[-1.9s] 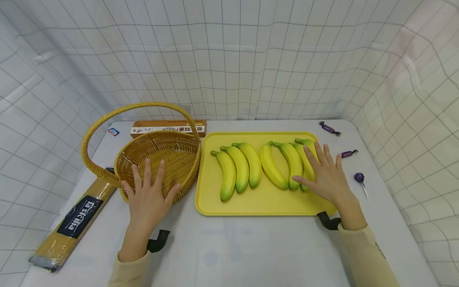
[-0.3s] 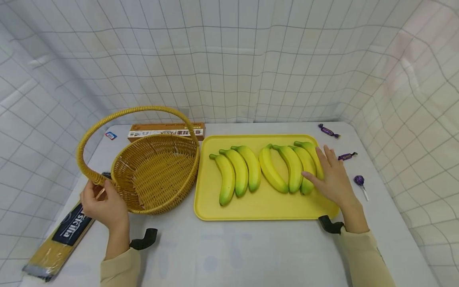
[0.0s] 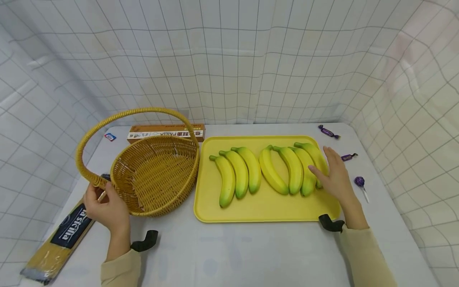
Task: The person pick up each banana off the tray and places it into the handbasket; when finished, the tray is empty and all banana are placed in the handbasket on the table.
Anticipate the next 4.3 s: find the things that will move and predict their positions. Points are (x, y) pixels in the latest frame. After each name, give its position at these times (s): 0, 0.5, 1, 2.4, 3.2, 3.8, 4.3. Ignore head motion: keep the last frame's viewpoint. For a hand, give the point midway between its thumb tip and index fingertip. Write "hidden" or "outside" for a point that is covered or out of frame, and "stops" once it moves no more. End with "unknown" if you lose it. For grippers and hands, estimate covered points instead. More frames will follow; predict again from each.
yellow banana with green tips: (318, 160) (318, 160) (316, 160) (318, 155) (253, 142) (168, 148) (154, 146)
right hand: (310, 156) (316, 157) (314, 162) (317, 156) (258, 144) (177, 149) (160, 147)

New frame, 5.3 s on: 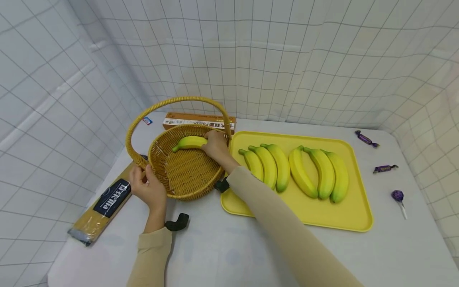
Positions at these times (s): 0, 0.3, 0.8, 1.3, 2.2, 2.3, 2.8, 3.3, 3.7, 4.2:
right hand: (200, 143) (200, 143) (194, 137) (210, 150) (300, 151) (309, 152) (343, 157) (342, 161) (338, 164) (335, 166)

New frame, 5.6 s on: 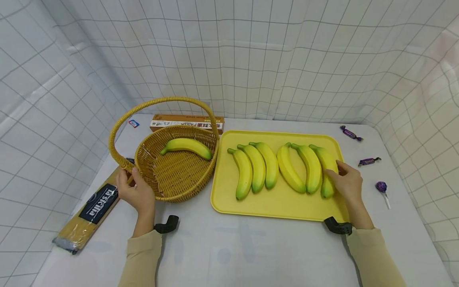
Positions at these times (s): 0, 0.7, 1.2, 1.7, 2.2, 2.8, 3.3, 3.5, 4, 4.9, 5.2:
yellow banana with green tips: (329, 167) (327, 157) (298, 149) (245, 138) (196, 135) (178, 140) (182, 147) (183, 148) (185, 151) (183, 154) (185, 155)
right hand: (325, 163) (322, 154) (291, 146) (239, 139) (191, 136) (173, 140) (175, 147) stops

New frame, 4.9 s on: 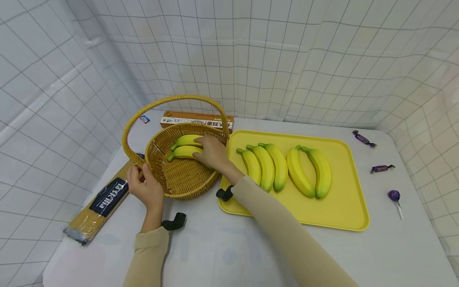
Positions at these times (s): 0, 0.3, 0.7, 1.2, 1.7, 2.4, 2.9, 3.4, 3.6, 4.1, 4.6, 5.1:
yellow banana with green tips: (323, 168) (323, 168) (323, 168) (323, 168) (323, 168) (323, 168) (323, 168) (323, 168) (326, 167) (327, 168) (330, 165) (319, 158)
right hand: (186, 147) (187, 145) (206, 152) (251, 158) (300, 157) (318, 156) (316, 160) (316, 162) (316, 162) (316, 164) (321, 161) (308, 153)

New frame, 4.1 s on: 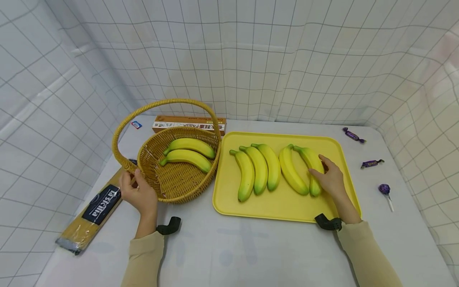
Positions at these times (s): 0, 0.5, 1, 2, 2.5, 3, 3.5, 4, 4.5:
yellow banana with green tips: (316, 165) (318, 162) (305, 155) (211, 143) (179, 147) (176, 156) (178, 160) (179, 165) (179, 165)
right hand: (308, 162) (312, 159) (299, 152) (205, 141) (172, 144) (168, 154) (171, 158) (170, 164) (171, 164)

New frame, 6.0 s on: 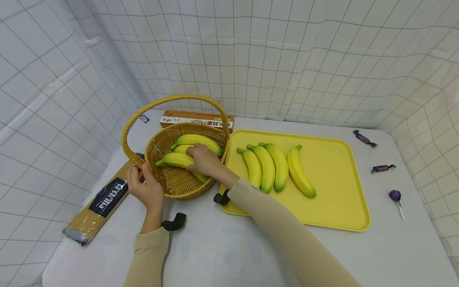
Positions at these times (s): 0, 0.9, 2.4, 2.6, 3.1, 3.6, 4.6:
right hand: (179, 160) (213, 159) (295, 164) (294, 166) (292, 168) stops

